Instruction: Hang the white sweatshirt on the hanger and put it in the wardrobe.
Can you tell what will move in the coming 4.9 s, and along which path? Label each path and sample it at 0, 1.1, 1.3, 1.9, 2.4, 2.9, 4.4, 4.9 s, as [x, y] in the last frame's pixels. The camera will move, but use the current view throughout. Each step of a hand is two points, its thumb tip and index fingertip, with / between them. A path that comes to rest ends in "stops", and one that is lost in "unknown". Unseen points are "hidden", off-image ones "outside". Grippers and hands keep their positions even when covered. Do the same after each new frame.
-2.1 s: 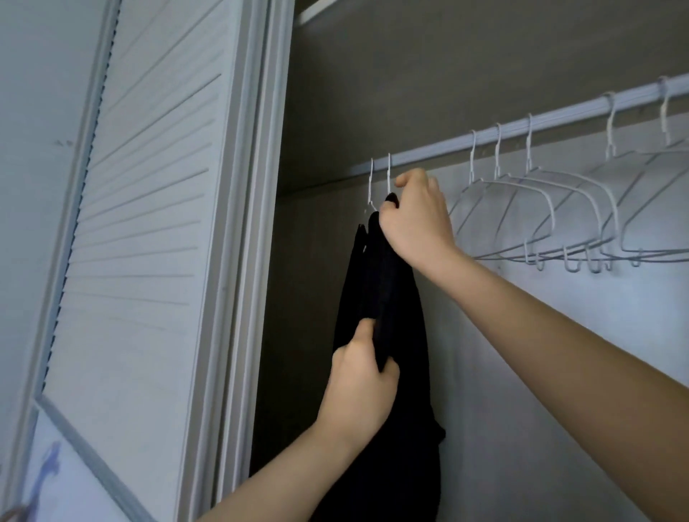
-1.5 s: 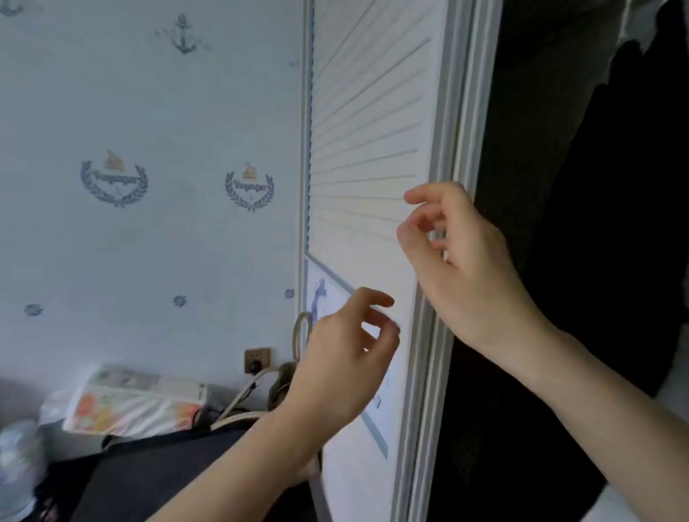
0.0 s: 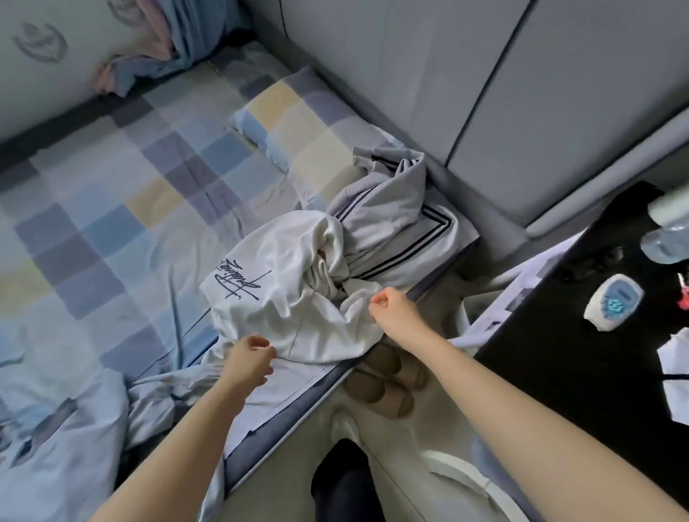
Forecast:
white sweatshirt: [291, 288] [282, 288] [281, 287] [204, 338] outside hidden hidden hidden
left hand: [269, 356]/[269, 351] [250, 316]/[278, 322] [244, 289]/[257, 282] [247, 373]/[237, 367] outside unknown
right hand: [377, 304]/[373, 306] [314, 309]/[309, 305] [328, 306]/[317, 302] [292, 278]/[266, 306] outside unknown

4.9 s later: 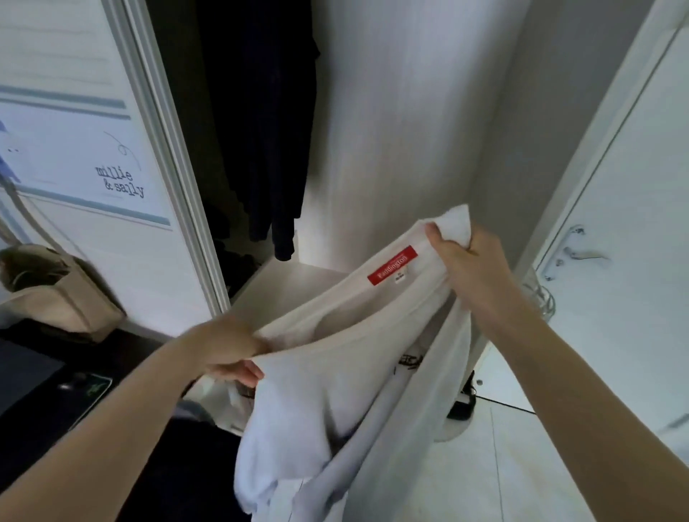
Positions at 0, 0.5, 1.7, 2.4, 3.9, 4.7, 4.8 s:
white sweatshirt: [355, 387] [319, 332] [203, 80] [209, 48] [218, 254] [272, 252] [273, 245]
white wire hanger: hidden hidden outside outside [386, 140] [343, 195] [339, 171]
left hand: [275, 351]/[261, 364] [211, 199]/[224, 194] outside outside [217, 94]/[193, 109] [294, 98]/[270, 121] [306, 88]/[283, 112]
right hand: [430, 221]/[429, 238] [437, 229]/[424, 236] outside outside [357, 35]/[341, 55] [315, 117]/[317, 139] [325, 91]/[321, 109]

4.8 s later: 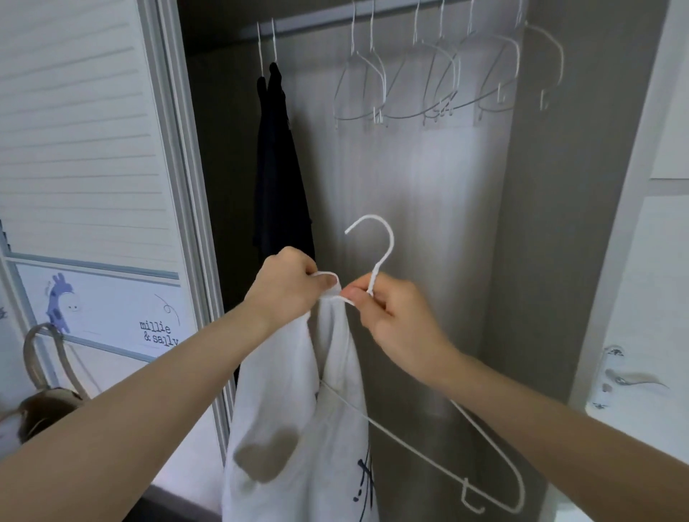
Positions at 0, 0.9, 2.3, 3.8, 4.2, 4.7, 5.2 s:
white sweatshirt: [301, 425] [294, 388] [338, 368] [293, 391] [338, 386] [361, 372] [365, 340]
white wire hanger: [366, 355] [361, 244] [303, 221] [279, 280] [337, 260] [376, 243] [366, 220]
left hand: [332, 273]/[313, 296] [315, 208]/[294, 234] [246, 212]/[245, 227] [224, 274]/[216, 280] [284, 242]/[276, 263] [281, 236]/[237, 267] [273, 220]/[245, 248]
right hand: [350, 288]/[347, 300] [334, 392]/[334, 368] [424, 250]/[426, 214] [412, 283]/[408, 287] [385, 236]/[368, 244] [429, 252]/[439, 267] [439, 235]/[433, 273]

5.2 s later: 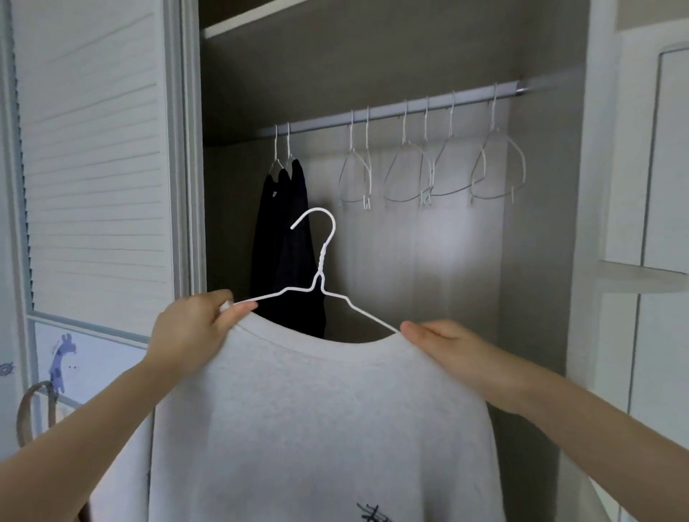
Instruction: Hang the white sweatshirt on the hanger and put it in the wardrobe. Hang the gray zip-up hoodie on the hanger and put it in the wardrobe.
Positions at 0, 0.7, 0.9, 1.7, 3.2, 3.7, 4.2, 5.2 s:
white sweatshirt: [328, 430] [442, 359] [429, 350] [354, 273] [334, 289] [320, 337] stops
white wire hanger: [320, 312] [412, 247] [392, 245] [314, 172] [299, 174] [311, 176] hidden hidden
left hand: [247, 302]/[220, 326] [376, 273]/[368, 255] [358, 281]/[358, 246] [329, 215]/[330, 202] [296, 261]/[295, 261] [222, 331]/[223, 314] unknown
right hand: [399, 325]/[397, 362] [478, 226]/[474, 245] [447, 233]/[446, 263] [341, 161]/[335, 164] [308, 172]/[314, 171] [263, 245]/[275, 224] outside unknown

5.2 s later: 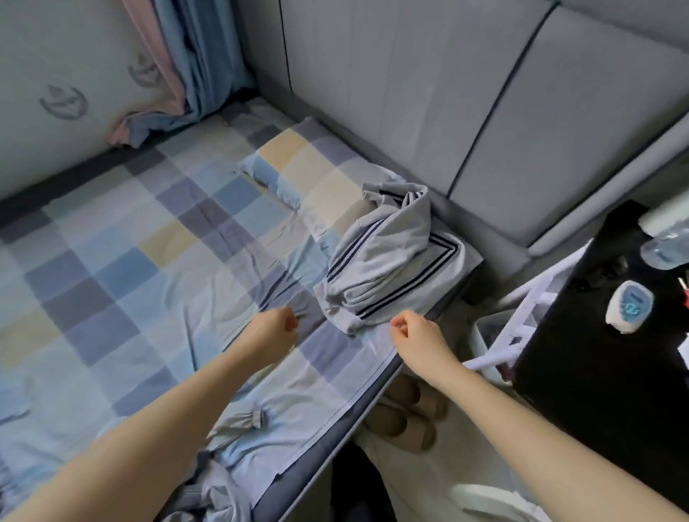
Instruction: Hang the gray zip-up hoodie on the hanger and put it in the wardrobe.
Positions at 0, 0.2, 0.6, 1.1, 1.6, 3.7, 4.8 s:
left hand: [291, 332]/[292, 329] [309, 312]/[310, 304] [322, 310]/[340, 287] [340, 297]/[337, 295] [340, 288]/[328, 279] unknown
right hand: [394, 324]/[392, 327] [372, 305]/[373, 311] [339, 324]/[355, 316] [365, 303]/[361, 304] [384, 269]/[386, 277] unknown

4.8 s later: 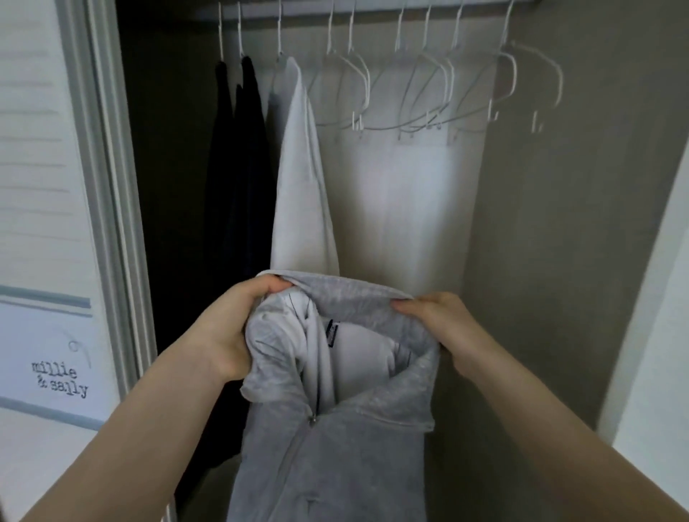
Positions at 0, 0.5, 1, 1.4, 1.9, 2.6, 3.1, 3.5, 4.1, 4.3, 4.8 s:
gray zip-up hoodie with dark stripes: [339, 414] [288, 296] [269, 255] [258, 253] [240, 292] [227, 431] [262, 466] [299, 486] [313, 462] [280, 444] [222, 425]
white wire hanger: [334, 88] [334, 88] [331, 78] [324, 78] [317, 84] [385, 306] [388, 383] [363, 380] [391, 363] [332, 329] [279, 272]
left hand: [295, 293]/[309, 302] [279, 172]/[286, 186] [251, 136]/[254, 154] [247, 141]/[242, 161] [230, 177]/[228, 191] [226, 282]/[220, 285] [262, 296]/[244, 311] [327, 300]/[307, 320] [346, 309]/[299, 322] [275, 281]/[239, 309] [222, 241]/[203, 280]
right hand: [388, 304]/[395, 319] [376, 94]/[367, 104] [344, 52]/[340, 44] [342, 70]/[339, 69] [348, 87]/[340, 99] [381, 242]/[373, 249] [349, 318]/[344, 334] [327, 298]/[343, 320] [367, 251]/[378, 281] [388, 262]/[388, 256] [333, 388]/[319, 340]

